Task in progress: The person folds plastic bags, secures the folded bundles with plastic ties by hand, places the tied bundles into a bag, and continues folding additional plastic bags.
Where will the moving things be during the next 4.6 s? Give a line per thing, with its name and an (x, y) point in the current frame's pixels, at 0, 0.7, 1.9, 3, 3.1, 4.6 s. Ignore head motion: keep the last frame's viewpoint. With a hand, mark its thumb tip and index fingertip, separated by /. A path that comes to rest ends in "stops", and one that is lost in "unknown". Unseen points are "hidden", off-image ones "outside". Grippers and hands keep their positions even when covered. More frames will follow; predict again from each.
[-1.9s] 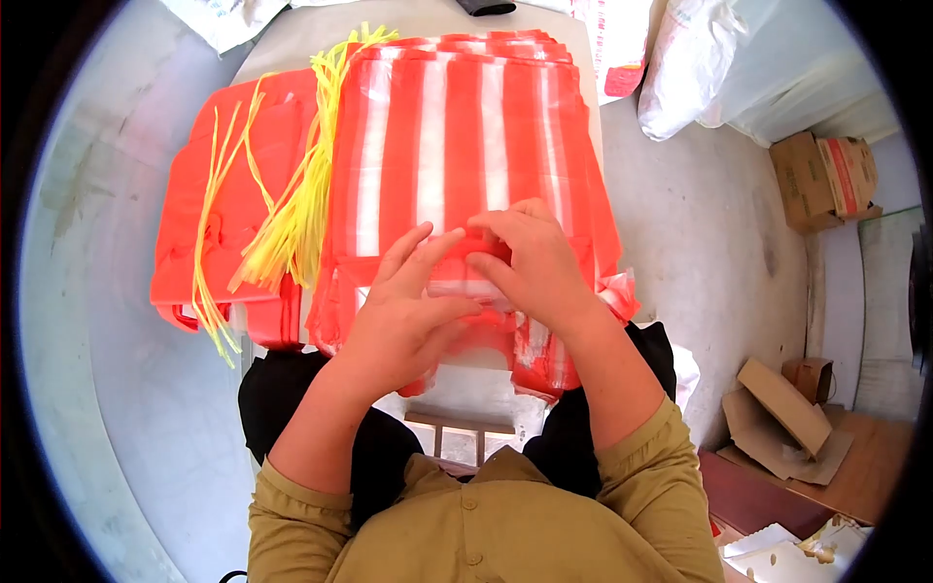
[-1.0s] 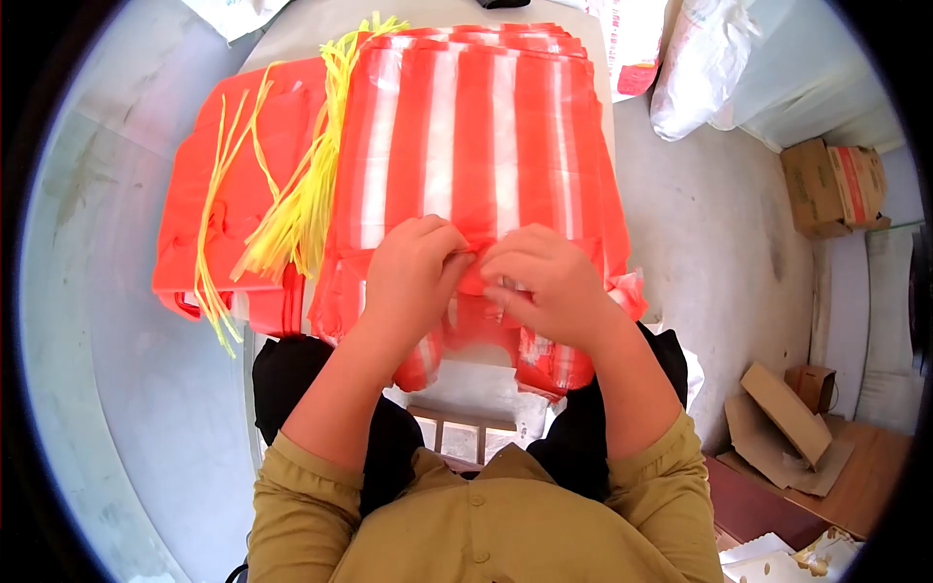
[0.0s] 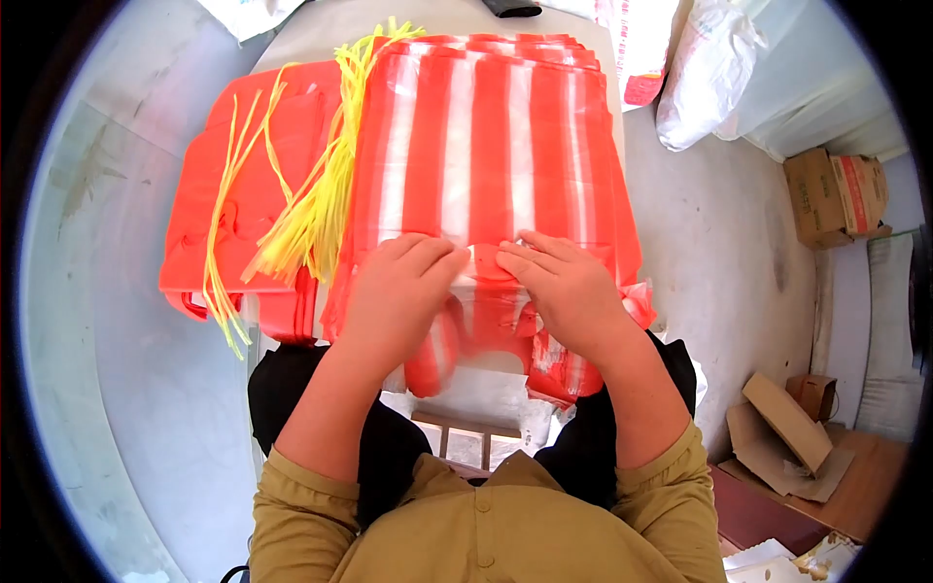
red-and-white striped plastic bags: (485, 178) (486, 201) (491, 202) (491, 211) (489, 213) (494, 220)
left hand: (440, 285)/(459, 253) (406, 239)/(391, 237) (373, 258)/(384, 216) (357, 206)/(347, 199) (361, 211)/(358, 212) (358, 274)/(378, 237)
right hand: (535, 290)/(507, 254) (553, 237)/(549, 213) (609, 259)/(594, 227) (600, 214)/(606, 202) (599, 217)/(600, 207) (613, 271)/(602, 237)

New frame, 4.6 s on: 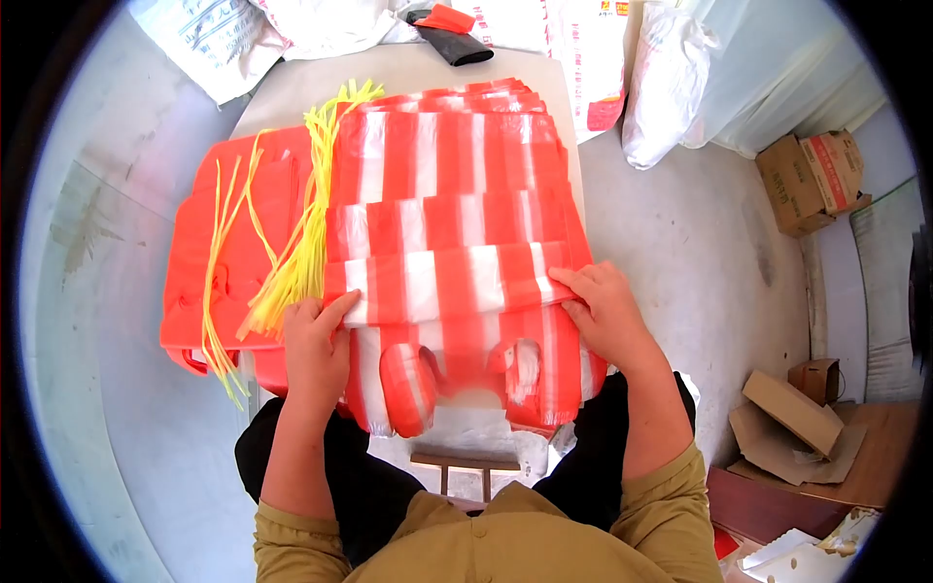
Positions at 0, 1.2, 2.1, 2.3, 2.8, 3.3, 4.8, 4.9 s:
red-and-white striped plastic bags: (452, 270) (454, 271) (447, 266) (446, 266) (470, 219) (462, 258) (452, 258) (454, 258)
left hand: (338, 329)/(352, 295) (333, 264)/(330, 260) (424, 314)/(417, 253) (409, 311)/(406, 252) (383, 290)/(383, 263) (467, 337)/(429, 271) (298, 290)/(289, 292) (292, 285)/(288, 292)
right hand: (572, 302)/(557, 272) (562, 234)/(560, 232) (471, 310)/(464, 247) (498, 299)/(485, 243) (559, 219)/(594, 175) (474, 263)/(497, 207) (470, 285)/(464, 251) (471, 284)/(466, 249)

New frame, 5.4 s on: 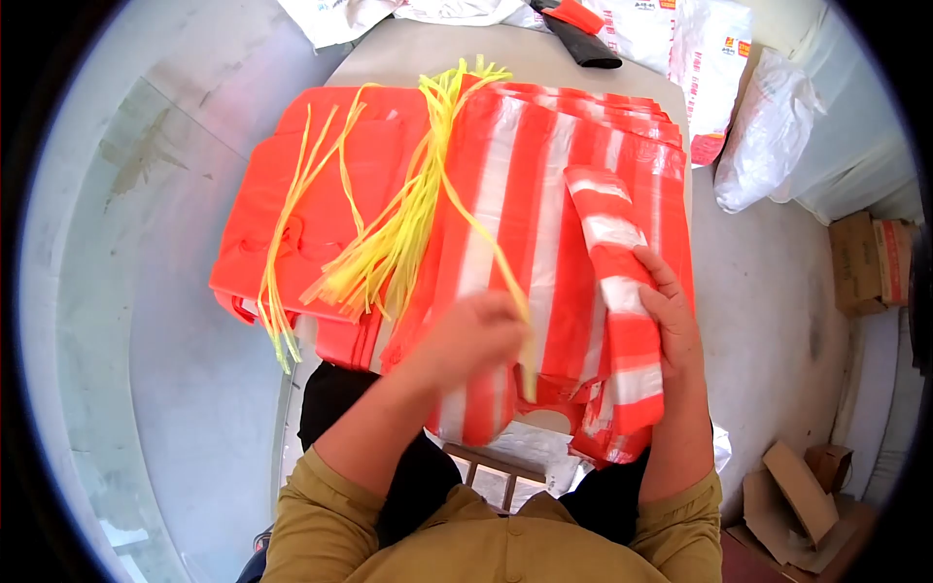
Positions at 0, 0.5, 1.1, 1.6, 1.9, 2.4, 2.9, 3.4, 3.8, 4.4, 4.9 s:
red-and-white striped plastic bags: (622, 291) (579, 297) (551, 301) (560, 296) (566, 300) (591, 305) stops
yellow plastic tie: (469, 219) (461, 255) (480, 251) (496, 276) (602, 308) (607, 308) (618, 300) (589, 283) (573, 303) (579, 296) (566, 291)
left hand: (524, 333)/(529, 332) (555, 333)/(545, 293) (530, 340)/(509, 276) (522, 331)/(521, 270) (528, 328)/(529, 275) (482, 294)/(484, 277) (517, 300)/(529, 289) (550, 304)/(561, 294) (558, 303)/(565, 290) (562, 295)/(568, 285) (522, 277)/(513, 275)
right hand: (639, 289)/(632, 251) (599, 312)/(597, 264) (621, 315)/(622, 308) (668, 331)/(667, 340) (708, 306)/(685, 289) (629, 295)/(626, 289) (652, 276)/(632, 269) (599, 294)/(597, 284) (584, 314)/(580, 294) (593, 309)/(595, 300) (624, 298)/(626, 304)

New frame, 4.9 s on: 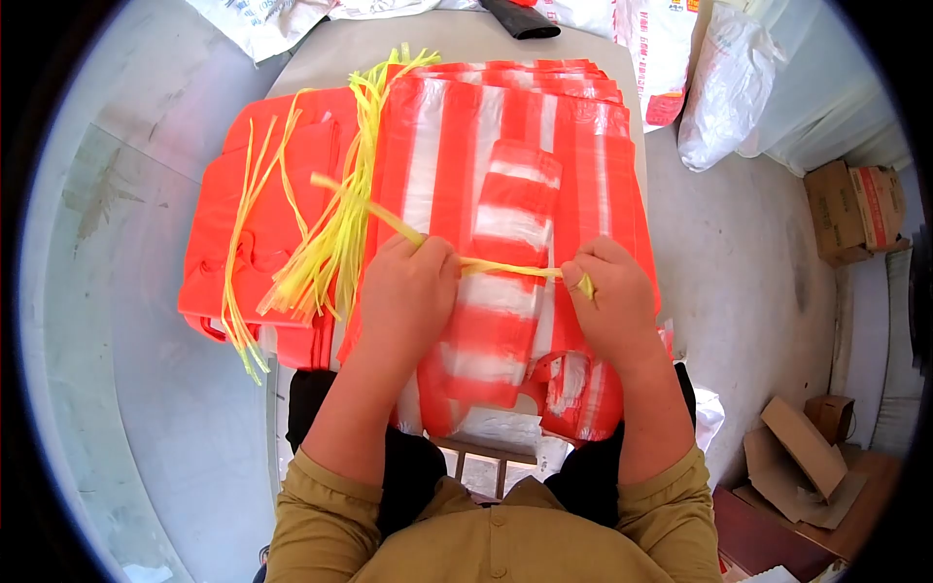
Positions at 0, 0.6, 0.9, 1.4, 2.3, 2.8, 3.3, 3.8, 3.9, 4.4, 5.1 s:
red-and-white striped plastic bags: (506, 271) (506, 271) (506, 271) (506, 271) (506, 271) (506, 271) (506, 271) (507, 285) (498, 286) (520, 294) (550, 289)
yellow plastic tie: (503, 267) (499, 275) (512, 277) (518, 285) (516, 282) (514, 287) (514, 292) (483, 281) (497, 275) (517, 283) (543, 275)
left hand: (455, 258)/(445, 258) (516, 312)/(511, 305) (517, 299)/(511, 236) (511, 298)/(477, 216) (508, 297)/(500, 257) (503, 285)/(503, 277) (477, 266)/(475, 259) (478, 301)/(471, 272) (461, 294)/(472, 270) (504, 316)/(501, 269) (547, 360)/(527, 314)
right hand: (567, 267)/(573, 273) (518, 306)/(521, 294) (522, 295)/(519, 285) (523, 294)/(524, 292) (530, 290)/(522, 267) (530, 296)/(522, 285) (545, 319)/(539, 305) (563, 308)/(557, 239) (573, 303)/(571, 229) (550, 283)/(573, 221) (551, 311)/(560, 246)

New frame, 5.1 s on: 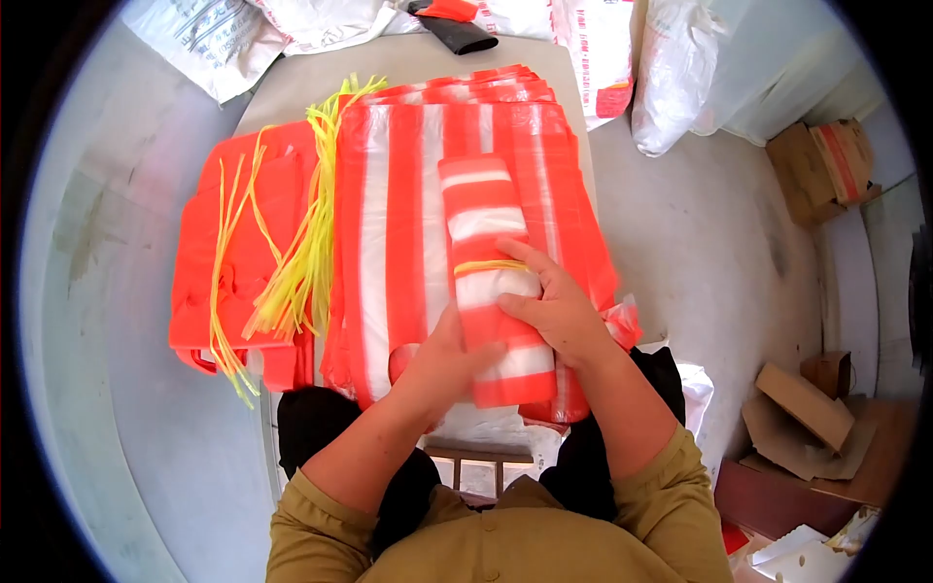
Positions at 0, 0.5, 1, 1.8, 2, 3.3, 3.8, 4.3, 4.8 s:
red-and-white striped plastic bags: (493, 274) (753, 278) (723, 433) (647, 432) (650, 431) hidden hidden hidden hidden
yellow plastic tie: (490, 265) (756, 256) (724, 437) (648, 433) (647, 432) hidden hidden hidden hidden
red-and-white striped plastic bags: (433, 219) (433, 219) (433, 219) (433, 219) (433, 219) (433, 219) (433, 219) (433, 219) (471, 221)
left hand: (505, 344)/(485, 305) (450, 298)/(442, 238) (430, 280)/(422, 233) (426, 275)/(419, 231) (430, 276)/(420, 232) (444, 295)/(430, 245) (431, 286)/(437, 242) (429, 278)/(435, 233) (455, 323)/(454, 284)
right hand: (502, 297)/(505, 238) (749, 305)/(765, 256) (710, 453)/(729, 430) (638, 448)/(655, 434) (624, 455)/(645, 439) (689, 329)/(714, 293) (485, 269)/(478, 225) (500, 357)/(483, 324) (501, 327)/(504, 319)

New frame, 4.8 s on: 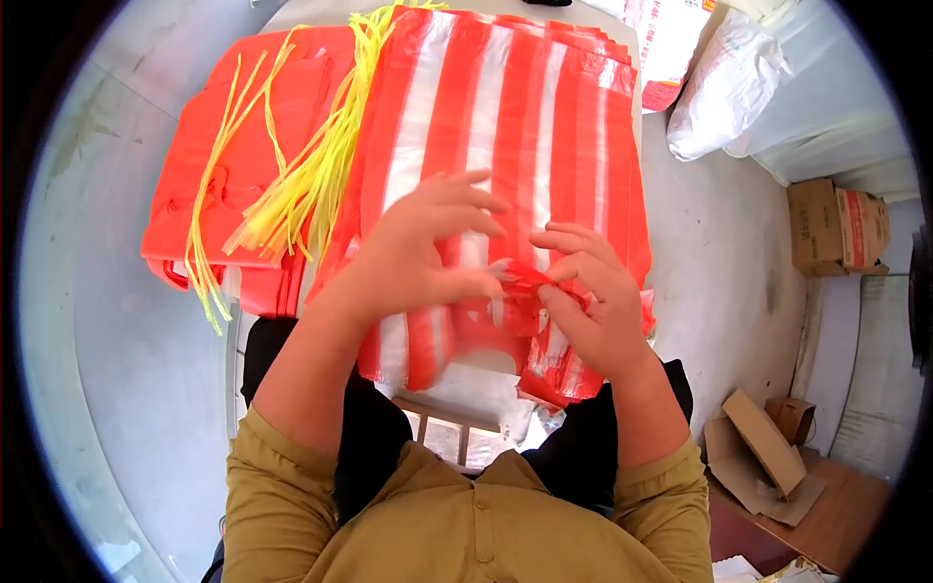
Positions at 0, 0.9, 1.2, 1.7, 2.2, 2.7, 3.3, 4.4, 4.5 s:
left hand: (493, 278)/(500, 232) (343, 175)/(357, 159) (358, 181)/(360, 165) (365, 321)/(341, 221) (419, 277)/(408, 203) (457, 236)/(461, 194) (492, 250)/(501, 234) (488, 255)/(494, 251) (485, 251)/(494, 250)
right hand: (541, 293)/(548, 285) (531, 251)/(525, 220) (539, 251)/(535, 218) (521, 297)/(515, 282) (520, 327)/(507, 319) (521, 327)/(510, 320) (516, 319)/(507, 308) (639, 250)/(633, 237) (639, 258)/(636, 238)

